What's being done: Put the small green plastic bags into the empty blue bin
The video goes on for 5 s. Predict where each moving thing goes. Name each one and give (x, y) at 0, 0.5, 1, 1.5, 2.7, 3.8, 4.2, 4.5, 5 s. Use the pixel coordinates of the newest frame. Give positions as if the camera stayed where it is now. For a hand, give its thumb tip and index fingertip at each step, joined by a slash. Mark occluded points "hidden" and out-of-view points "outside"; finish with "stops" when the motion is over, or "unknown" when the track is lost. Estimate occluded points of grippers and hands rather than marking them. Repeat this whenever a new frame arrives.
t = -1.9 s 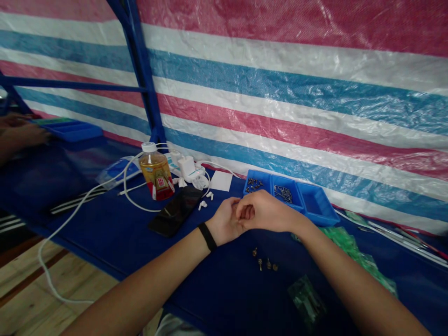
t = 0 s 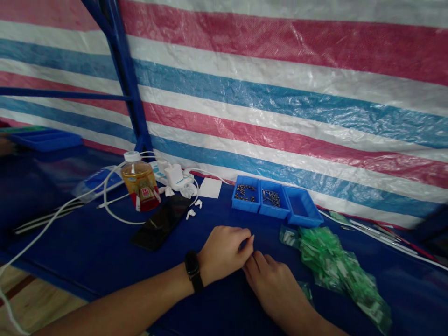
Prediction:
left hand: (253, 238)/(244, 253) (257, 242)/(244, 256) (258, 233)/(257, 253) (242, 222)/(253, 229) (239, 213)/(232, 237) (235, 209)/(233, 240) (235, 207)/(237, 238) (237, 214)/(248, 234) (231, 209)/(240, 215)
right hand: (257, 270)/(247, 266) (244, 275)/(246, 279) (248, 267)/(255, 277) (220, 210)/(230, 221) (242, 239)/(237, 238) (228, 247)/(226, 247) (229, 256)/(229, 249) (249, 197)/(248, 191) (234, 231)/(230, 239)

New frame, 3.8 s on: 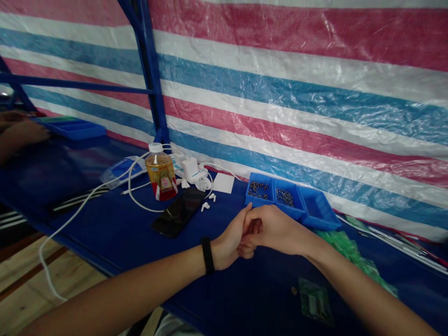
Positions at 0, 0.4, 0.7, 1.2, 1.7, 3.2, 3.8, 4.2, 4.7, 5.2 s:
blue bin of dark round-headed fasteners: (259, 190) (259, 190) (259, 190) (259, 190) (259, 190) (259, 190) (253, 195) (251, 195) (259, 192) (259, 192)
small green plastic bag: (316, 301) (316, 301) (316, 301) (316, 301) (316, 301) (316, 301) (316, 301) (316, 301) (324, 304) (288, 229)
left hand: (251, 203)/(249, 233) (252, 202)/(253, 231) (253, 209)/(263, 229) (247, 203)/(257, 209) (242, 199)/(252, 204) (262, 219)/(261, 200) (252, 214)/(248, 212) (248, 211)/(244, 205) (264, 213)/(271, 206) (287, 232)/(283, 234)
right hand: (244, 239)/(243, 239) (246, 248)/(247, 241) (267, 192)/(265, 187) (250, 225)/(245, 232) (275, 194)/(265, 187) (294, 211)/(292, 204) (300, 228)/(290, 222) (286, 212)/(281, 209) (333, 322)/(317, 287) (294, 242)/(295, 220)

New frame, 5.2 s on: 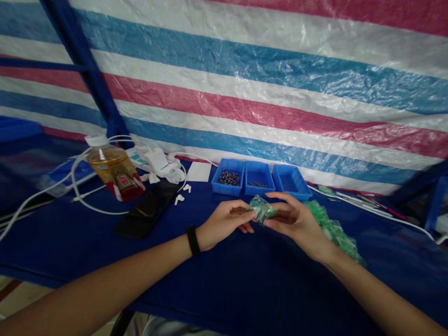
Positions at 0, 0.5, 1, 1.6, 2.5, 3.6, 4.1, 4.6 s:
small green plastic bag: (261, 210) (259, 209) (256, 214) (256, 223) (255, 220) (285, 181) stops
small green plastic bag: (277, 212) (277, 212) (277, 212) (277, 212) hidden (272, 213) (267, 212) (256, 220)
left hand: (258, 213)/(256, 216) (256, 209)/(250, 215) (255, 209)/(252, 209) (257, 215)/(252, 216) (256, 212)/(254, 216) (245, 197)/(246, 218) (261, 219)/(259, 212) (252, 207)/(248, 212)
right hand: (264, 222)/(266, 200) (265, 213)/(265, 223) (261, 221)/(263, 227) (261, 219)/(264, 230) (259, 222)/(264, 223) (275, 216)/(271, 200) (271, 213)/(274, 201) (260, 229)/(261, 223)

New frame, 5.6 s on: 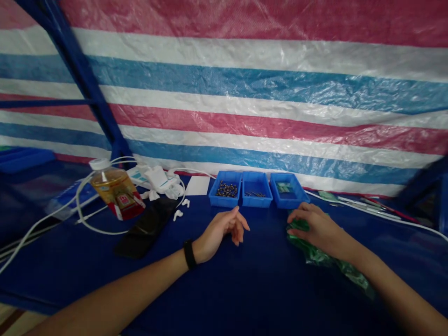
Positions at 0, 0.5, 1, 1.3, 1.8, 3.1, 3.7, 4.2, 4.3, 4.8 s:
bunch of small green plastic bags: (300, 227) (305, 220) (304, 205) (284, 218) (280, 229) (291, 167) (283, 184) (283, 184) (283, 184) hidden
small green plastic bag: hidden hidden hidden (276, 225) (258, 221) (249, 221) (251, 223) (283, 177) (302, 168) (286, 181)
left hand: (240, 206)/(248, 230) (250, 215)/(250, 230) (250, 225)/(250, 234) (278, 234)/(277, 231) (267, 225)/(266, 233) (259, 219)/(260, 227) (262, 222)/(257, 232) (267, 231)/(265, 231) (266, 231)/(265, 231) (266, 236)/(266, 237)
right hand: (290, 231)/(287, 221) (306, 219)/(297, 212) (306, 202)/(307, 204) (286, 214)/(285, 219) (273, 230)/(279, 233) (290, 163)/(289, 164) (275, 161)/(276, 163) (285, 175)/(288, 178) (298, 166)/(301, 169) (290, 171)/(288, 174)

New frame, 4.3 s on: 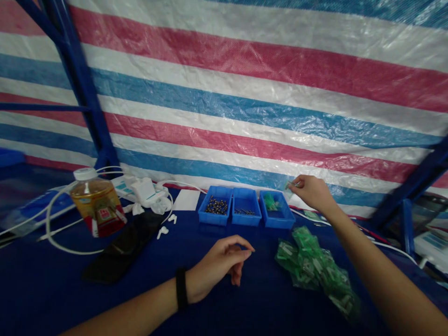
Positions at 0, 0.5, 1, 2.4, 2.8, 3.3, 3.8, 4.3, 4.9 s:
small green plastic bag: (288, 190) (274, 201) (274, 203) hidden hidden hidden hidden hidden hidden
bunch of small green plastic bags: (286, 254) (286, 254) (285, 256) (272, 204) (272, 204) (273, 206) (273, 206) (273, 206) hidden
bunch of small green plastic bags: (305, 239) (305, 239) (305, 239) (305, 239) (305, 239) (303, 240) (312, 233) (240, 237) (275, 206)
small green plastic bag: hidden hidden hidden hidden hidden hidden hidden (230, 231) (234, 239)
left hand: (254, 253)/(253, 253) (254, 258)/(254, 260) (256, 261)/(256, 261) (258, 271)/(258, 271) (259, 271)/(258, 271) (258, 269)/(259, 270) (259, 270)/(259, 270) (246, 238)/(243, 242) (249, 241)/(240, 251)
right hand: (285, 188)/(288, 190) (278, 192)/(277, 193) (289, 271)/(274, 247) (283, 203)/(274, 201) (277, 201)/(271, 201) (299, 241)/(297, 231) (307, 228)/(306, 224) (244, 237)/(243, 221) (282, 198)/(280, 195)

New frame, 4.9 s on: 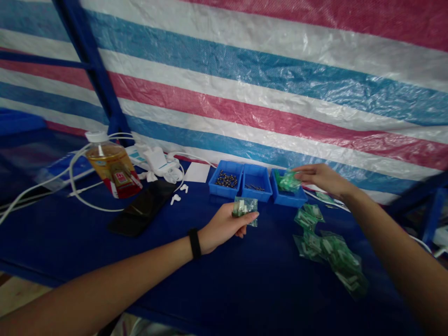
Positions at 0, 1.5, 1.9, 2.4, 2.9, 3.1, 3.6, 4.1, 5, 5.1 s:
small green plastic bag: (246, 210) (292, 182) (287, 183) (285, 184) (284, 183) (284, 183) (284, 183) (284, 183) hidden hidden
bunch of small green plastic bags: (309, 217) (309, 217) (309, 217) (309, 217) (309, 217) (309, 217) (308, 217) (317, 214) (291, 177) (281, 183)
left hand: (260, 214)/(249, 222) (259, 228)/(259, 228) stops
right hand: (297, 175)/(294, 173) (291, 181)/(290, 175) (286, 190)/(283, 185) (282, 191)/(279, 188) (289, 195)/(284, 190) (284, 195)/(281, 190) (314, 216)/(307, 204) (320, 205)/(317, 204) (290, 172)/(294, 168) (276, 180)/(281, 176)

